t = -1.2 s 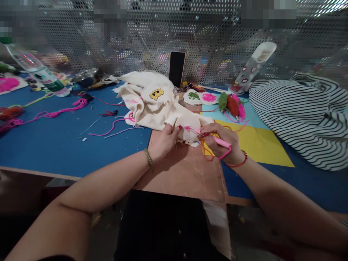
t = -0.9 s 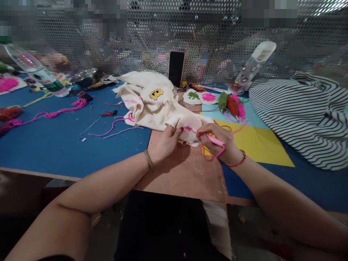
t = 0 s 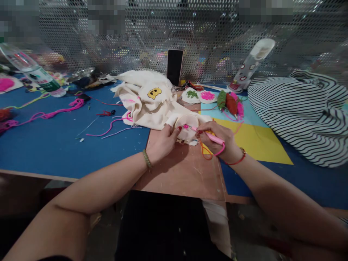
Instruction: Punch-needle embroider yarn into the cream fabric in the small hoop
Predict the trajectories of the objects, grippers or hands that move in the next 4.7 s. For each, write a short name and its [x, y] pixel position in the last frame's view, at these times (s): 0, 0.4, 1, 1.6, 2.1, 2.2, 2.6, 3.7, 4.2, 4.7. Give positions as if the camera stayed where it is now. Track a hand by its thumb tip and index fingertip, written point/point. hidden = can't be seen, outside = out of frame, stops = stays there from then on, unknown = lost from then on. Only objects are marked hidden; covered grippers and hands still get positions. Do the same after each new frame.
pink punch needle: [210, 136] [215, 135] [209, 135] [217, 134] [218, 134] [219, 135] [203, 135] [217, 139] [214, 140] [203, 137]

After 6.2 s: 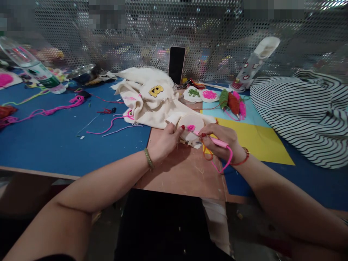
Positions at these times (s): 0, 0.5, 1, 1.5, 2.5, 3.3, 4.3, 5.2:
pink punch needle: [214, 141] [218, 140] [221, 142] [213, 140] [211, 136] [215, 135] [209, 136] [213, 124]
right hand: [201, 136]/[199, 139] [206, 135]/[204, 139] [205, 136]/[202, 139] [200, 136]/[197, 137] [199, 133]/[197, 135] [202, 132]/[200, 135] [200, 133]/[198, 135] [202, 124]/[208, 121]

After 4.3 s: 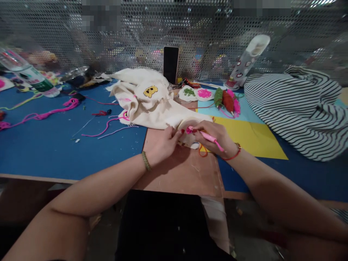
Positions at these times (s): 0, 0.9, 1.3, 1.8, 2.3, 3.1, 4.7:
pink punch needle: [204, 135] [208, 123] [204, 115] [208, 114] [208, 113] [209, 118] [205, 131]
small hoop with cream fabric: [189, 130] [183, 124] [179, 119] [179, 120] [179, 120] [182, 123] [185, 127]
left hand: [183, 129]/[183, 129] [177, 122]/[176, 122] [172, 118]/[173, 117] [173, 118]/[174, 116] [172, 117]/[173, 116] [176, 120]/[175, 119] [181, 127]/[180, 124]
right hand: [195, 132]/[193, 134] [197, 123]/[203, 120] [215, 113]/[200, 110] [218, 110]/[208, 99] [221, 109]/[211, 101] [202, 119]/[196, 111] [193, 130]/[189, 128]

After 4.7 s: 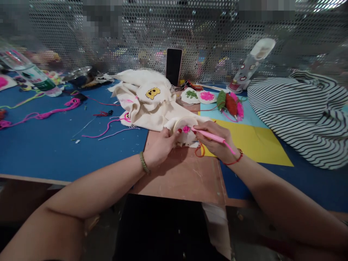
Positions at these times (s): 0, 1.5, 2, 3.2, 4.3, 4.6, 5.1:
pink punch needle: [208, 135] [209, 129] [218, 127] [223, 130] [206, 135] [220, 136] [219, 135]
right hand: [195, 133]/[191, 131] [194, 131]/[193, 131] [204, 124]/[198, 127] [209, 127]/[204, 129] [196, 134]/[192, 134] [206, 132]/[200, 134] [205, 132]/[199, 134]

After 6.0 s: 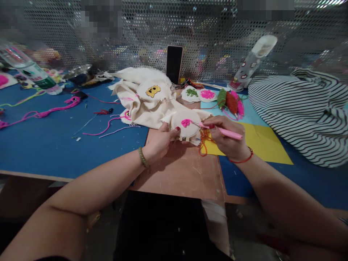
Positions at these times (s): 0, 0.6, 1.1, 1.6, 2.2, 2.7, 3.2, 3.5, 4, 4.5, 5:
pink punch needle: [223, 131] [220, 131] [220, 132] [219, 131] [218, 132] [218, 132] [216, 132] [217, 127] [214, 129] [224, 128] [221, 128]
right hand: [208, 127]/[203, 128] [207, 128]/[201, 128] [207, 128]/[201, 128] [206, 129]/[201, 128] [205, 130]/[200, 128] [205, 130]/[199, 127] [203, 130]/[198, 128] [204, 125]/[199, 126] [200, 128]/[197, 130] [212, 125]/[205, 126] [206, 128]/[201, 127]

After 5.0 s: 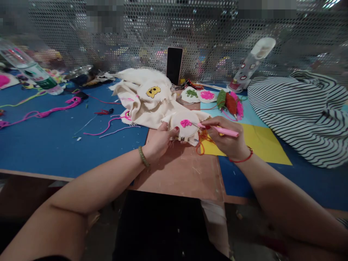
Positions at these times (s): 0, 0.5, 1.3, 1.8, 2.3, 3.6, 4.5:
pink punch needle: [220, 129] [219, 131] [219, 133] [218, 129] [215, 127] [212, 124] [211, 122]
small hoop with cream fabric: [184, 124] [184, 123] [183, 122] [183, 121] [182, 120] [175, 115] [178, 118]
left hand: [182, 129]/[179, 121] [181, 129]/[178, 121] [180, 129]/[177, 120] [179, 127]/[177, 119] [177, 125]/[175, 118] [172, 122]/[170, 116] [175, 125]/[172, 115]
right hand: [205, 128]/[201, 128] [206, 129]/[201, 129] [207, 129]/[201, 129] [206, 130]/[200, 128] [204, 126]/[200, 125] [205, 128]/[201, 122] [209, 120]/[204, 120]

